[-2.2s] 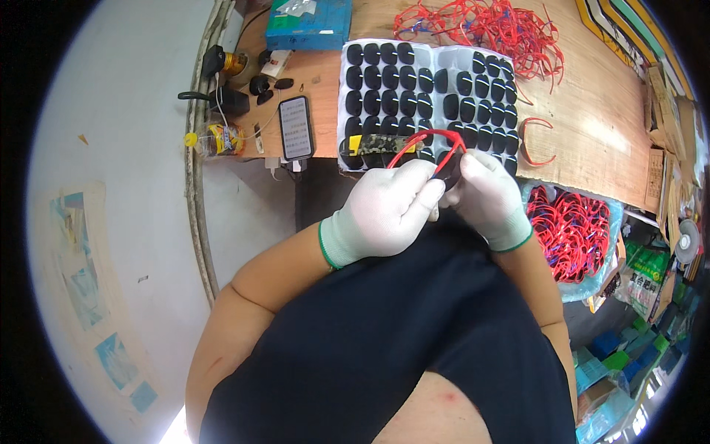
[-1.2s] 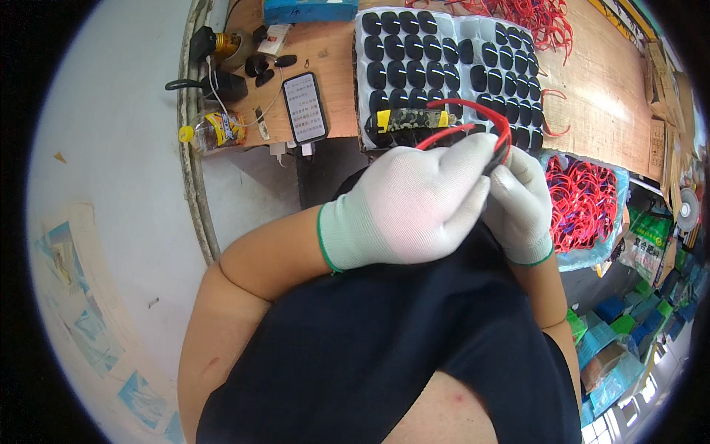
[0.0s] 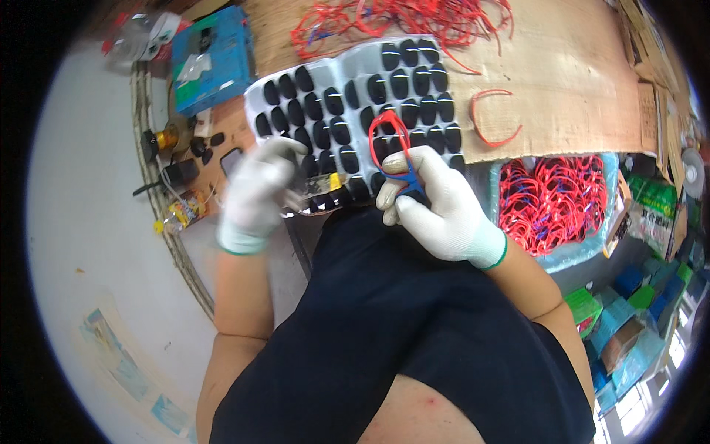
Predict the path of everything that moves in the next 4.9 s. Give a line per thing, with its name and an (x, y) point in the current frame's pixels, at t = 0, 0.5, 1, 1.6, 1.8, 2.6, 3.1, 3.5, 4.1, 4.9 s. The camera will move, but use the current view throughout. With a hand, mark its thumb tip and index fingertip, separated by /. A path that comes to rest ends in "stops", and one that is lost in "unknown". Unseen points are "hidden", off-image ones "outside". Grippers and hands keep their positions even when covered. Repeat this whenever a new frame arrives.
red and blue sunglasses: (402, 166) (298, 240) (294, 234) (299, 239) (298, 238) (285, 244) (301, 255) (302, 260) (331, 224) (475, 105)
dark sunglass lens: (297, 173) (270, 256) (271, 246) (282, 253) (278, 246) (260, 252) (278, 262) (290, 273) (304, 235) hidden
left hand: (283, 165)/(296, 149) (277, 222)/(295, 219) (274, 214)/(293, 213) (285, 237)/(301, 230) (290, 245)/(303, 233) (273, 236)/(295, 242) (292, 249)/(302, 257) (306, 270)/(308, 264) (297, 199)/(317, 201) (297, 42)/(295, 43)
right hand: (404, 202)/(387, 166) (317, 257)/(309, 251) (308, 248)/(305, 243) (315, 257)/(315, 247) (311, 254)/(312, 248) (297, 249)/(294, 249) (299, 264)/(315, 265) (317, 259)/(323, 275) (344, 262)/(316, 220) (462, 120)/(473, 121)

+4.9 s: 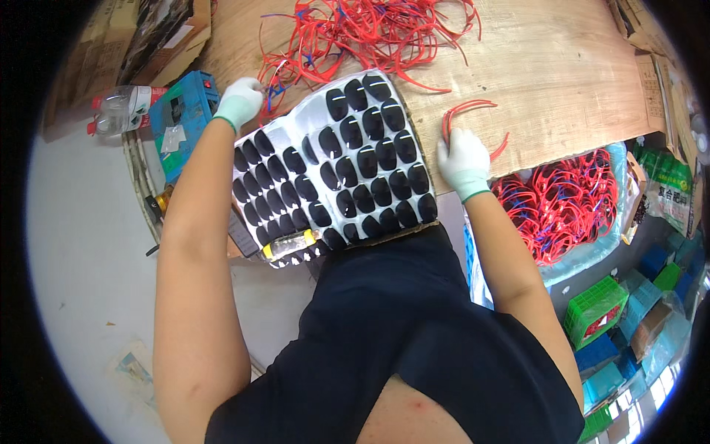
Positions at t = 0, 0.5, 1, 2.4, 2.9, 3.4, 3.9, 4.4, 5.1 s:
red and blue sunglasses: (272, 91) (194, 80) (240, 187) (303, 302) (337, 306) (297, 295) (284, 295) (283, 298) (350, 238)
dark sunglass lens: (337, 104) (337, 104) (338, 102) (301, 315) (338, 319) (296, 305) (280, 306) (279, 316) (358, 273)
dark sunglass lens: (264, 143) (264, 143) (264, 143) (264, 143) (264, 143) (264, 143) (264, 143) (264, 143) (268, 128)
left hand: (261, 93)/(261, 93) (180, 88)/(180, 80) (213, 192)/(217, 195) (303, 325)/(311, 315) (334, 326)/(344, 319) (288, 314)/(301, 304) (278, 312)/(286, 302) (286, 324)/(277, 307) (275, 135)/(254, 122)
right hand: (440, 142)/(453, 141) (467, 148)/(478, 135) (342, 110)/(349, 93) (315, 294)/(307, 293) (357, 304)/(343, 292) (307, 285)/(307, 284) (297, 298)/(294, 293) (295, 309)/(296, 310) (376, 290)/(357, 248)

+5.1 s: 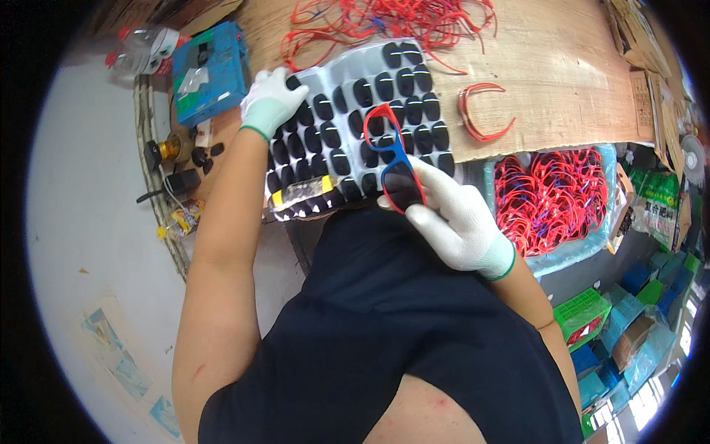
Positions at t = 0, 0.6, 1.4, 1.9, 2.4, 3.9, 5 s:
red and blue sunglasses: (394, 155) (378, 173) (301, 225) (304, 231) (307, 242) (477, 100) (463, 96)
dark sunglass lens: (294, 84) (357, 185) (297, 230) (302, 238) (298, 231) hidden hidden
left hand: (303, 88)/(283, 75) (344, 172)/(341, 165) (279, 219)/(292, 223) (284, 241)/(297, 228) (296, 250)/(304, 251) (368, 197)/(376, 189) (369, 188)/(379, 182)
right hand: (413, 214)/(400, 167) (369, 205)/(370, 174) (306, 248)/(303, 246) (317, 251)/(315, 241) (304, 260)/(309, 255) (461, 119)/(476, 105) (451, 109)/(462, 107)

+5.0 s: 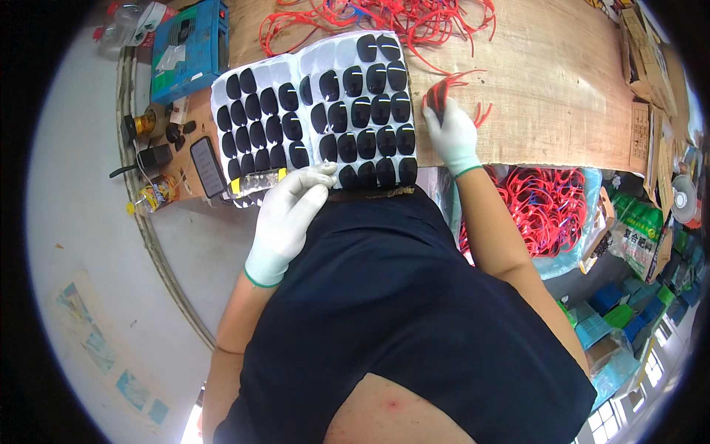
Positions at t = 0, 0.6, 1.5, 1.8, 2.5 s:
red and blue sunglasses: (442, 98) (463, 101) (433, 103) (440, 98) (431, 106)
left hand: (318, 189)/(330, 183) (322, 191)/(334, 187) (332, 201)/(342, 198) (335, 202)/(347, 199) (346, 204)/(353, 199)
right hand: (427, 110)/(440, 109) (438, 126)/(459, 104) (433, 124)/(441, 108) (446, 116)/(445, 108) (430, 136)/(434, 111)

